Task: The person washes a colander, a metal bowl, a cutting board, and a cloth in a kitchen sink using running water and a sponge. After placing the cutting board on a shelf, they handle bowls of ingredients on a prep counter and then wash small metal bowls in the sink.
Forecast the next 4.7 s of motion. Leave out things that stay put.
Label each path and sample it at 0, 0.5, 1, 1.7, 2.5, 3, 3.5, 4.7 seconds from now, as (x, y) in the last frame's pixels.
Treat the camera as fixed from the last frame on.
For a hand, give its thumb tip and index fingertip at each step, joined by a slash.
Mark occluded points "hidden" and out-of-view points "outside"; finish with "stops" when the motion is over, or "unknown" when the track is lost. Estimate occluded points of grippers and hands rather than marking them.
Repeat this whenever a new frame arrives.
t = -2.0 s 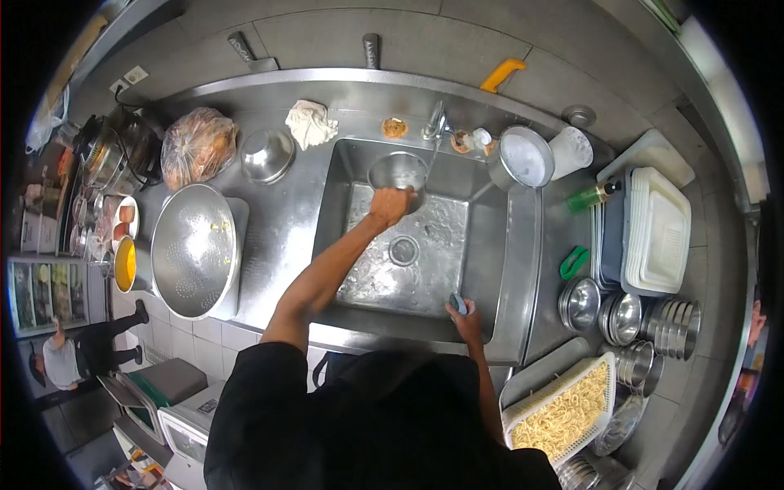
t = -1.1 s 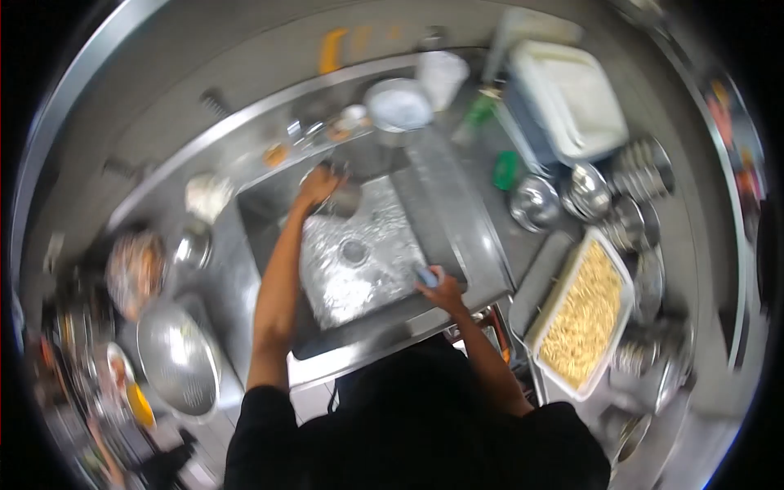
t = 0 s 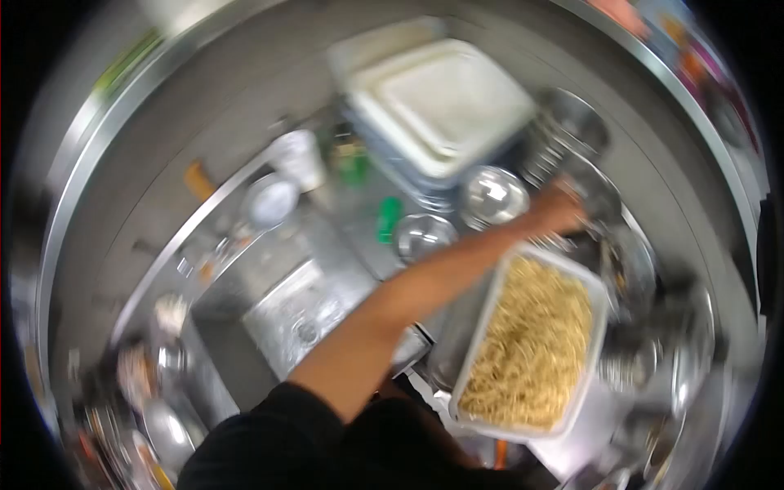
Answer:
small steel pot: (586, 196) hidden hidden hidden hidden (565, 208) stops
blue sponge: (338, 351) (337, 350) (350, 359) (346, 356) (289, 388) (319, 346) (253, 223) (267, 320)
large steel colander: (169, 435) (169, 435) (169, 435) (169, 435) (205, 431) (239, 345) (293, 334) (266, 330)
left hand: (576, 223)/(582, 216) (376, 236)/(394, 213) (264, 430)/(263, 424) (187, 458)/(202, 462) (167, 452)/(161, 444) (194, 372)/(187, 361) (246, 334)/(251, 333) (221, 353)/(234, 341)
right hand: (338, 365)/(345, 348) (334, 350)/(343, 339) (333, 349)/(339, 352) (330, 351)/(339, 351) (277, 379)/(288, 371) (309, 345)/(324, 337) (242, 232)/(252, 212) (257, 325)/(262, 308)

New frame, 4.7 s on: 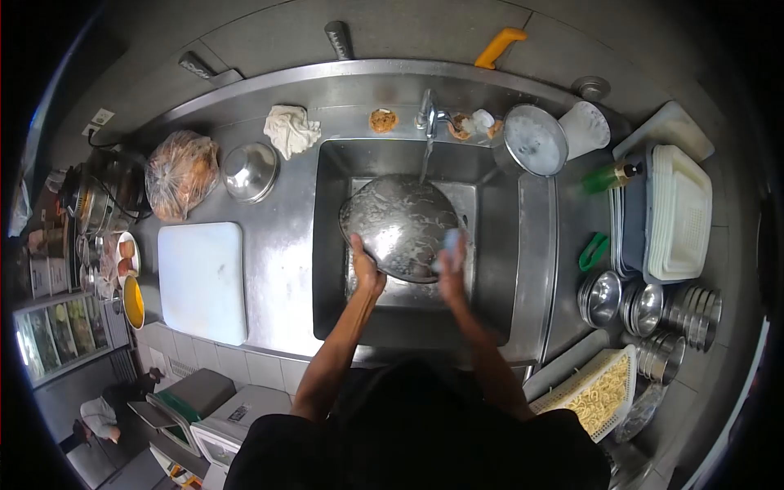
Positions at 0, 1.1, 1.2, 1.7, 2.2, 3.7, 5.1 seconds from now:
blue sponge: (451, 246) (473, 233) (412, 270) (426, 242) (385, 249) (437, 261) (530, 149)
large steel colander: (399, 228) (406, 235) (415, 236) (436, 236) (430, 223) (440, 217) (464, 200)
left hand: (352, 232)/(373, 225) (347, 220)/(354, 229) (358, 222)/(370, 236) (380, 271)/(379, 261) (375, 252)/(376, 247) (412, 178)/(418, 158) (419, 154)/(415, 145)
right hand: (439, 245)/(449, 227) (452, 240)/(450, 229) (405, 280)/(406, 262) (420, 259)/(430, 229) (386, 263)/(386, 238) (443, 261)/(445, 251) (474, 210)/(476, 206)

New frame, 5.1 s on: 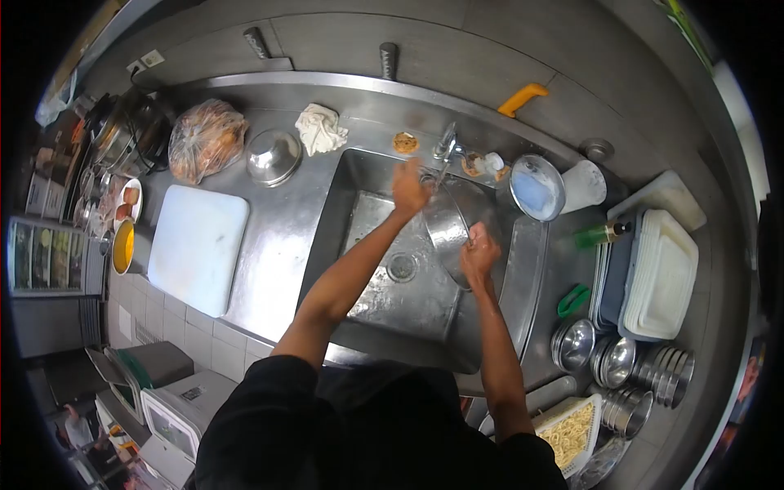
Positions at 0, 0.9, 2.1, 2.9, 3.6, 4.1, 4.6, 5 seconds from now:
large steel colander: (462, 229) (401, 231) (448, 226) (429, 241) (428, 247) (428, 244) (404, 259) (438, 300)
left hand: (431, 178)/(430, 169) (426, 178)/(416, 190) (402, 178)/(409, 178) (421, 192)/(408, 187) (376, 186)/(385, 196) (370, 218)/(373, 217) (386, 208)/(389, 200) (331, 270)/(343, 261)
right hand: (470, 237)/(473, 233) (426, 173)/(431, 166) (494, 279)/(478, 261) (460, 265)/(447, 257) (491, 255)/(474, 250) (467, 286)/(484, 261) (416, 292)/(421, 288) (512, 350)/(502, 333)

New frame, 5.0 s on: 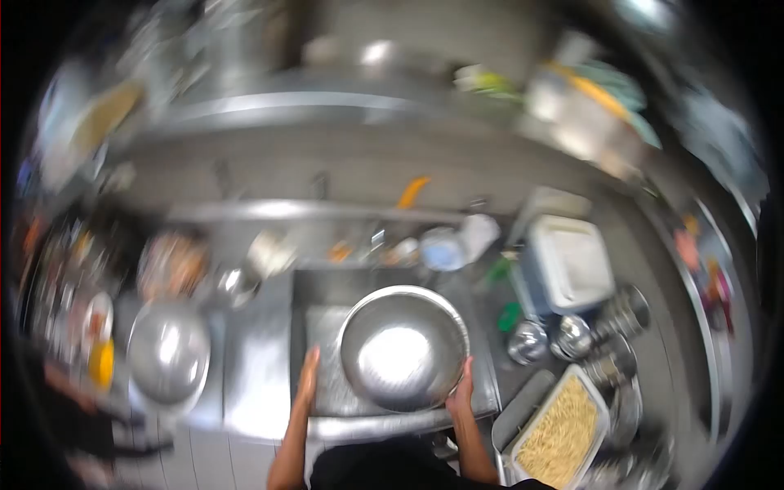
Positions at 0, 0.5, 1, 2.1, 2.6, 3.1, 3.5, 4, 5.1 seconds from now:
blue sponge: (441, 252) (441, 252) (441, 252) (441, 252) (436, 251) (393, 283) (414, 300) (370, 292) hidden
large steel colander: (403, 349) (649, 275) hidden hidden hidden hidden hidden hidden hidden
large steel colander: (168, 352) (168, 352) (168, 352) (212, 354) (384, 309) (395, 297) (393, 305) (376, 323) (378, 341)
left hand: (315, 347)/(319, 346) (467, 300)/(480, 288) (378, 291)/(380, 285) (260, 372)/(251, 375) (358, 273)/(359, 288) (366, 264)/(372, 284) (355, 296)/(362, 315) (354, 316)/(346, 338) (363, 310)/(356, 300)
right hand: (476, 357)/(462, 353) (632, 408)/(670, 395) unknown

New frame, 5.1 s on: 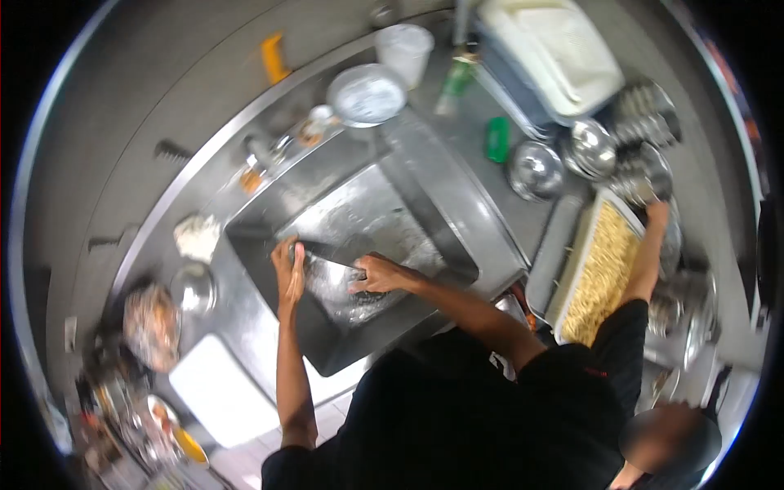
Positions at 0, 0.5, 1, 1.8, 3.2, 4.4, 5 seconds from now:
blue sponge: hidden hidden (337, 279) (313, 245) (337, 272) (326, 320) (343, 347)
large steel colander: (339, 283) (312, 280) (266, 287) (353, 215) (298, 237) (309, 287) (302, 304)
left hand: (306, 246)/(294, 234) (286, 319)/(280, 313) (250, 341)/(243, 335) (314, 255)/(314, 250) (274, 259)/(254, 244) (276, 279)/(277, 286) (263, 313)/(257, 316)
right hand: (352, 288)/(358, 276) (374, 208)/(374, 204) (335, 273)/(330, 264) (320, 252)/(304, 232) (320, 266)/(318, 258) (319, 331)/(317, 314) (340, 355)/(327, 335)

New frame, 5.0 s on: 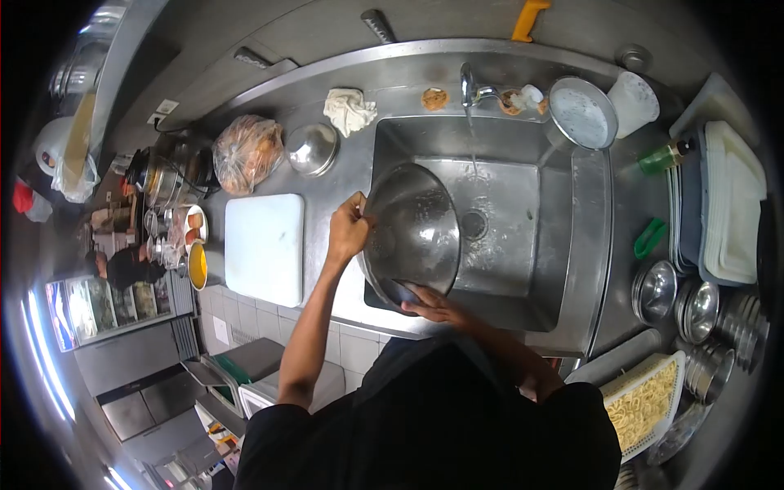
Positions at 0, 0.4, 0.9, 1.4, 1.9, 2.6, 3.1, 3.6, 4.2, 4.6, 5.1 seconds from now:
blue sponge: (405, 294) (433, 184) (550, 175) (575, 118) stops
large steel colander: (410, 236) (443, 236) (467, 186) (488, 170) (478, 169) (500, 166) (509, 167) (478, 208) (452, 192) (507, 182) (490, 164)
left hand: (370, 217)/(363, 216) (403, 237)/(400, 234) (463, 153)/(462, 144) (482, 134)/(489, 126) (479, 139)/(480, 129) (452, 151)/(447, 145) (477, 119)/(478, 108) (426, 195)/(419, 195) (409, 162)/(413, 142) (466, 135)/(460, 130) (477, 110)/(475, 117)
right hand: (401, 300)/(403, 275) (444, 203)/(427, 177) (547, 175)/(554, 158) (474, 91)/(471, 89) (461, 114)/(472, 113) (539, 203)/(542, 217) (526, 202)/(532, 207) (523, 235)/(530, 220) (493, 213)/(498, 215) (549, 208)/(558, 222) (494, 216)/(506, 229)

